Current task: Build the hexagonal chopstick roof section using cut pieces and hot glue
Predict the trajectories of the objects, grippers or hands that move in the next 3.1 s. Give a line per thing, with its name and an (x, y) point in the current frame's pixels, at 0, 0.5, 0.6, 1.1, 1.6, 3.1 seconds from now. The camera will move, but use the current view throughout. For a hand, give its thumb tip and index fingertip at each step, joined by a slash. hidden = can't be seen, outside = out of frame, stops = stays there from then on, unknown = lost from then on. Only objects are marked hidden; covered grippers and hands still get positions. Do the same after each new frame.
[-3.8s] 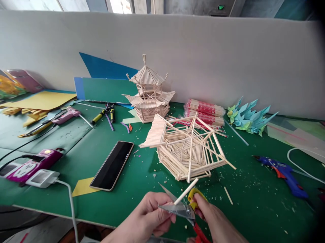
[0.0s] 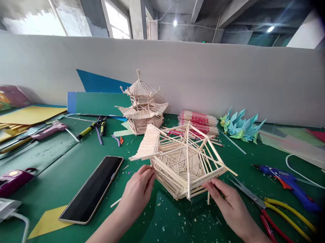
hexagonal chopstick roof frame: (182, 161) (184, 153) (184, 153) (184, 153) (184, 153) (189, 156)
long wooden chopstick: (129, 194) (123, 196) (122, 201) (132, 194) stops
short cut chopstick piece: (209, 194) (220, 189) (224, 186) (198, 176) (197, 165) (172, 178)
left hand: (155, 175)/(157, 179) (154, 177)/(154, 182) (151, 182)/(151, 187) (171, 194)/(175, 189) (195, 183)/(201, 175) (167, 188)/(170, 184)
right hand: (206, 186)/(210, 199) (223, 176)/(216, 184) (227, 175)/(216, 176) (200, 159)/(193, 161) (204, 156)/(196, 151) (181, 171)/(177, 178)

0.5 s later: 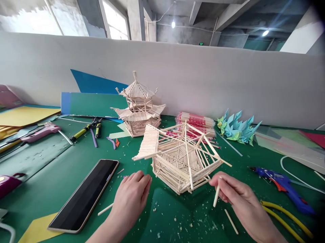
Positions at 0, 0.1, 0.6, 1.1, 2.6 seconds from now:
long wooden chopstick: (118, 202) (116, 207) (126, 200) stops
short cut chopstick piece: (217, 194) (220, 191) (194, 181) (194, 169) (167, 183)
left hand: (150, 181)/(150, 186) (147, 186)/(147, 191) (166, 200)/(170, 195) (191, 188)/(197, 180) (162, 194)/(165, 190)
right hand: (219, 180)/(212, 188) (223, 180)/(213, 181) (196, 163)/(189, 165) (201, 160)/(192, 155) (177, 176)/(173, 183)

